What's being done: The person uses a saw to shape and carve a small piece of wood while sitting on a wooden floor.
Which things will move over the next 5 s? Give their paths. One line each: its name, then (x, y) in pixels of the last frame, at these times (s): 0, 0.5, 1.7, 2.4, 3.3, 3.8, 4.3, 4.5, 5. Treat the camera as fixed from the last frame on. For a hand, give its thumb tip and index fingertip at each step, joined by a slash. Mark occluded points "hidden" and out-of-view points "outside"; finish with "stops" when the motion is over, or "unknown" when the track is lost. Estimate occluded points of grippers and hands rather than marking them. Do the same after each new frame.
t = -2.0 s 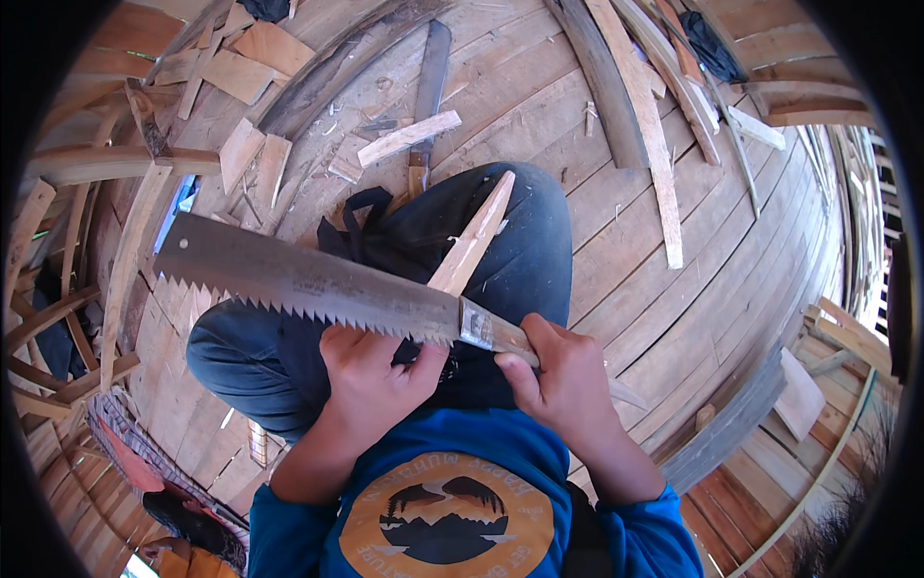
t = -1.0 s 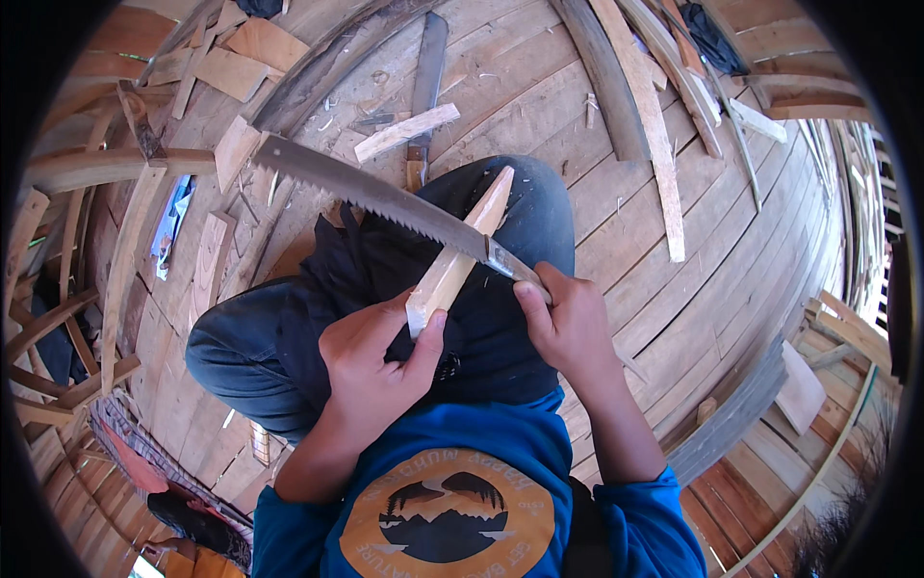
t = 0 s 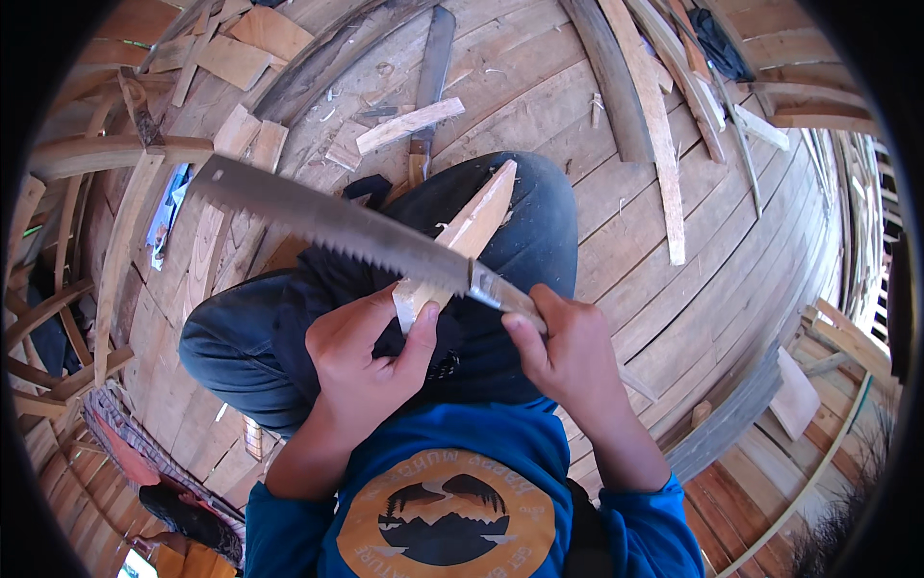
hand saw with wooden handle: (424, 262) (435, 244) (460, 213) (466, 220) (460, 216) (473, 201) (468, 198) (468, 201) (480, 179)
right hand: (507, 295)/(543, 311) (498, 303)/(542, 313) (523, 263)/(567, 267) (523, 284)/(554, 305) (532, 291)/(544, 324) (523, 282)/(541, 310) (520, 272)/(547, 303) (522, 271)/(548, 300) (535, 247)/(571, 282)

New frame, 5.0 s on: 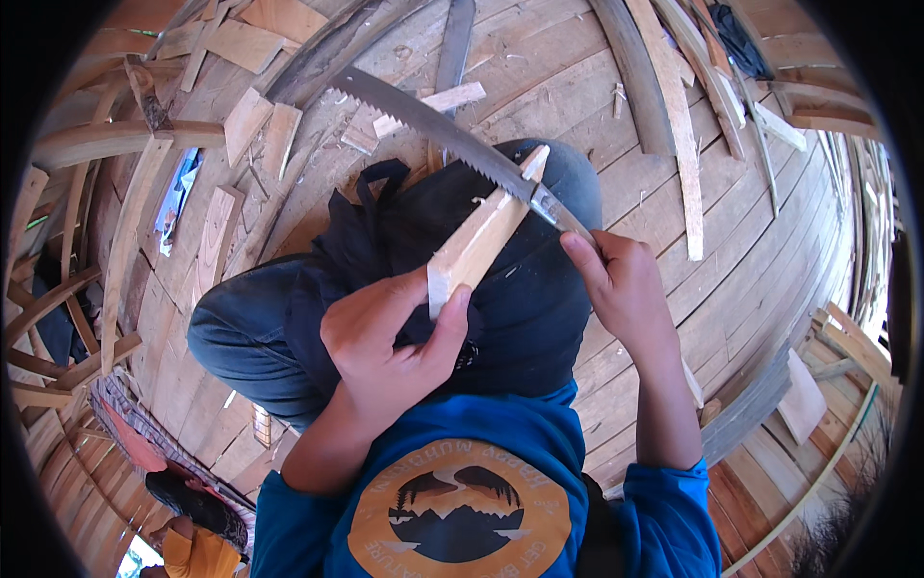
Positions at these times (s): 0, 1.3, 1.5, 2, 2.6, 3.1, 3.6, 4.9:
hand saw with wooden handle: (501, 172) (463, 192) (499, 175) (538, 149) (490, 190) (571, 153) (583, 114) (580, 122)
pale rectangular wood wedge: (484, 236) (468, 237) (479, 239) (484, 235) (476, 236) (477, 237) (476, 225) (490, 190)
left hand: (452, 291)/(438, 271) (444, 287)/(427, 259) (450, 294)/(436, 264) (456, 296)/(439, 268) (445, 299)/(426, 274) (449, 300)/(430, 276) (418, 284)/(410, 252) (382, 183)/(370, 149)
right hand: (556, 244)/(590, 279) (538, 250)/(568, 284) (557, 237)/(595, 269) (591, 252)/(602, 300) (567, 242)/(590, 286) (620, 209)/(641, 254) (613, 197)/(605, 248) (551, 213)/(578, 241)

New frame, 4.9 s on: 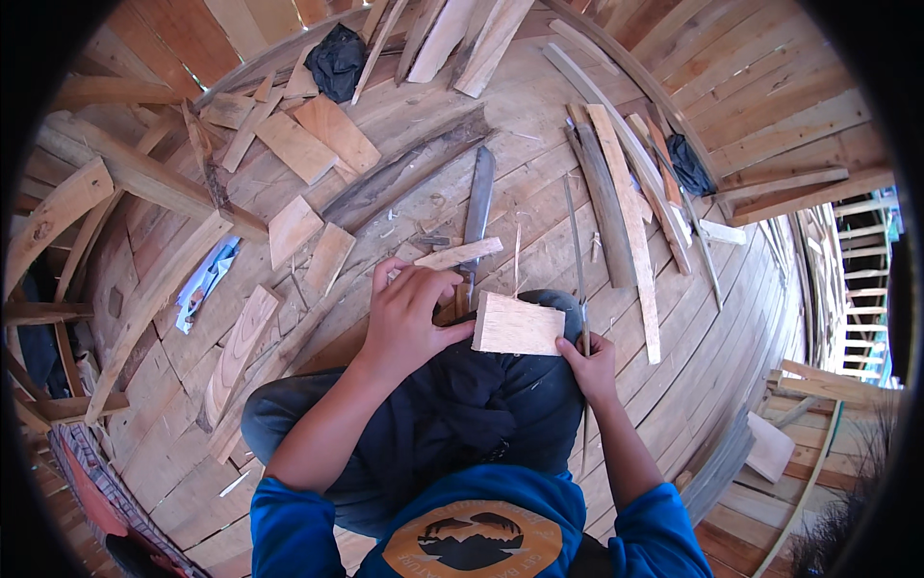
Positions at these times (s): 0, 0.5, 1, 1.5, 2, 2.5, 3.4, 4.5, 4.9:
hand saw with wooden handle: (579, 272) (570, 281) (606, 293) (572, 327) (589, 317) (590, 309) (597, 311) stops
pale rectangular wood wedge: (518, 325) (515, 322) (516, 327) (506, 333) (370, 206) (406, 226) (414, 233) stops
left hand: (458, 319)/(459, 294) (475, 336)/(475, 321) (466, 334)/(459, 318) (452, 333)/(445, 318) (345, 235)/(337, 238) (387, 243)/(383, 241) (327, 277)/(301, 272) (329, 275)/(297, 270) (302, 266)/(271, 258)
right hand: (557, 340)/(575, 359) (555, 342)/(568, 355) (593, 350)/(571, 370) (593, 373)/(573, 408) (580, 363)/(573, 398) (578, 358)/(581, 393) (590, 356)/(588, 393) stops

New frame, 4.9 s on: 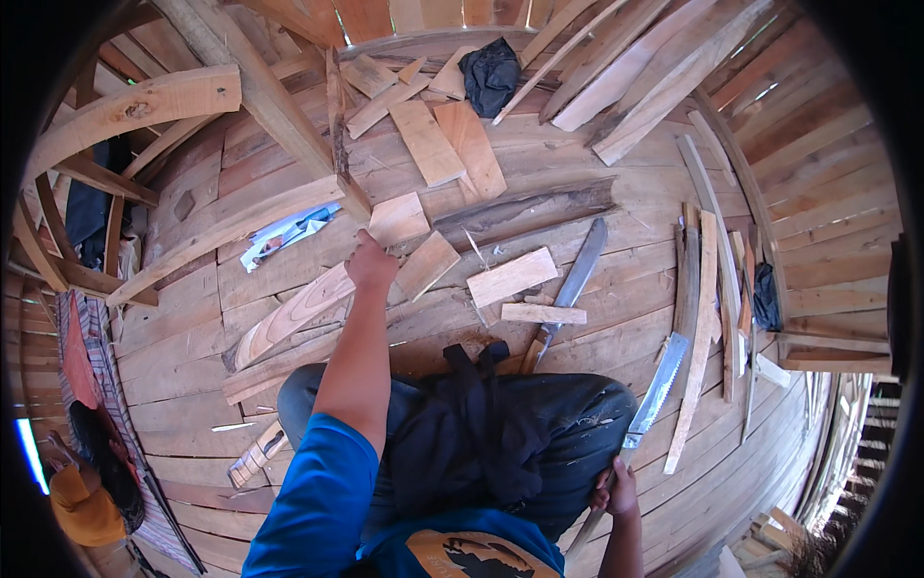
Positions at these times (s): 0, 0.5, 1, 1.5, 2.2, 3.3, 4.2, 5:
hand saw with wooden handle: (644, 413) (642, 413) (653, 415) (604, 450) (575, 438) (602, 449) (609, 438) (596, 431)
short tan angled wood block: (397, 220) (401, 218) (595, 363) (624, 479) (628, 466) (645, 468) stops
left hand: (391, 257)/(364, 236) (389, 233)/(382, 245) (523, 360)/(519, 345) (548, 474)/(549, 461) (563, 477)/(551, 469) (583, 482)/(574, 474) stops
right hand: (619, 454)/(603, 485) (619, 453)/(601, 484) (640, 459)/(602, 479) (607, 497)/(585, 516) (585, 493)/(569, 511) (608, 503)/(594, 523) (611, 480)/(595, 501) (610, 482)/(595, 503)

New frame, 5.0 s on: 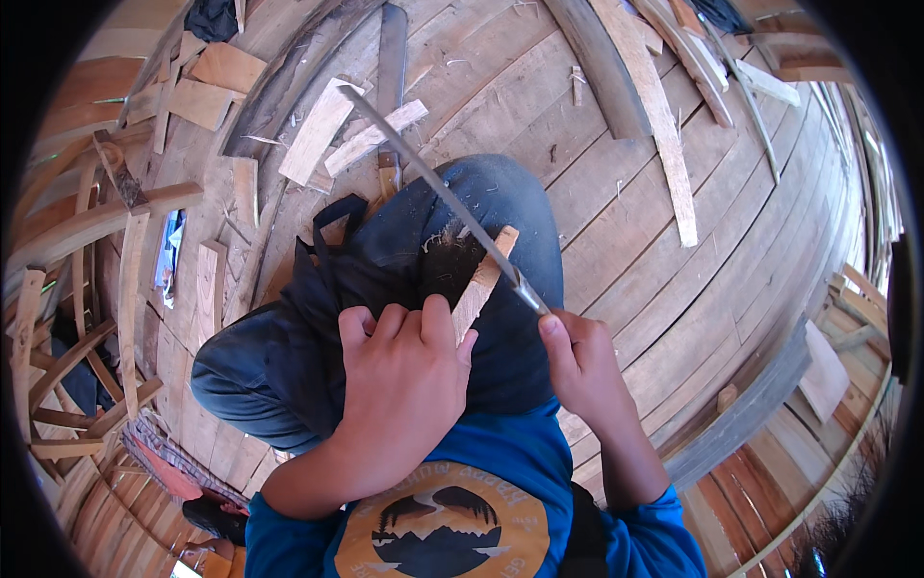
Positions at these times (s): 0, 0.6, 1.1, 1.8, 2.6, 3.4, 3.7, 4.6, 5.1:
hand saw with wooden handle: (485, 241) (478, 254) (474, 256) (503, 232) (539, 240) (549, 301) (546, 318) (550, 289) (628, 237)
short tan angled wood block: (481, 283) (474, 279) (478, 287) (470, 292) (482, 325) (504, 330) (501, 329) (500, 328) (441, 312)
left hand: (469, 338)/(442, 331) (461, 330)/(437, 322) (459, 335)/(434, 330) (459, 343)/(433, 337) (443, 375)/(438, 367) (466, 364)/(473, 346) (466, 362)/(476, 353) (459, 354)/(465, 350) (412, 350)/(402, 316)
right hand: (541, 309)/(551, 343) (531, 319)/(544, 351) (529, 330)/(545, 363) (547, 311)/(558, 345) (574, 314)/(581, 352) (594, 370)/(609, 399) (589, 370)/(607, 393) (606, 328)/(629, 353) (619, 323)/(597, 355)

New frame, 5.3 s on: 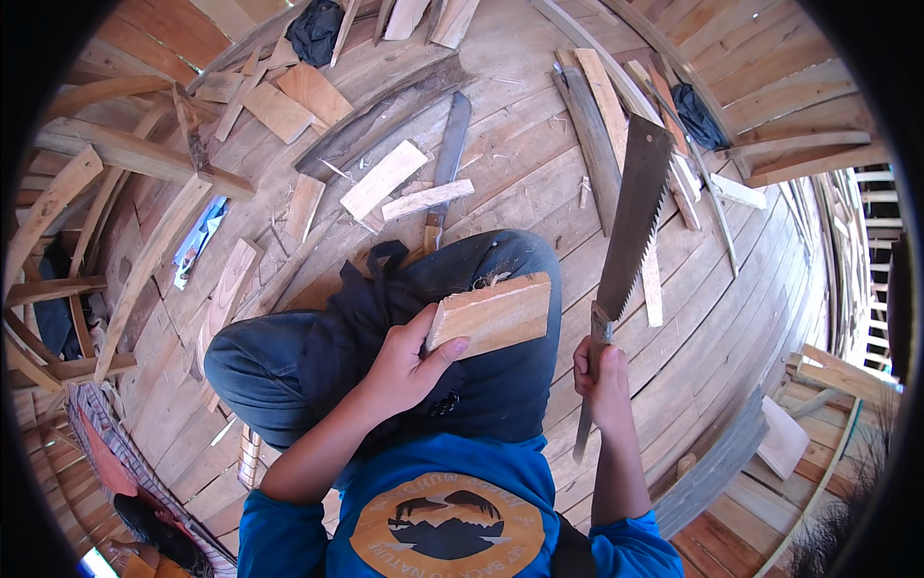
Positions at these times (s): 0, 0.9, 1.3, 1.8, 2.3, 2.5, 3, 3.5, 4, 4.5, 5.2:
hand saw with wooden handle: (615, 279) (539, 337) (513, 343) (510, 346) (511, 348) (509, 347) (533, 326) (505, 335) (502, 325) (548, 284) (493, 324)
short tan angled wood block: (491, 316) (486, 326) (486, 337) (486, 335) (485, 338) (486, 336) (470, 334) stops
left hand: (468, 343)/(461, 320) (448, 354)/(462, 333) (454, 365)/(471, 348) (462, 360)/(475, 347) (457, 365)/(467, 352) (458, 361)/(468, 348) (439, 360)/(446, 339) (449, 357)/(458, 343) (440, 367)/(450, 339) (447, 360)/(451, 342) (451, 365)/(456, 343)
right hand: (609, 341)/(578, 370) (574, 375)/(581, 411) (554, 379)/(566, 409) (553, 375)/(570, 395) (555, 374)/(578, 396) (556, 371)/(581, 390) (569, 363)/(581, 390) (549, 363)/(576, 381) (549, 362)/(571, 396) (582, 326)/(604, 354) (542, 346)/(572, 368)

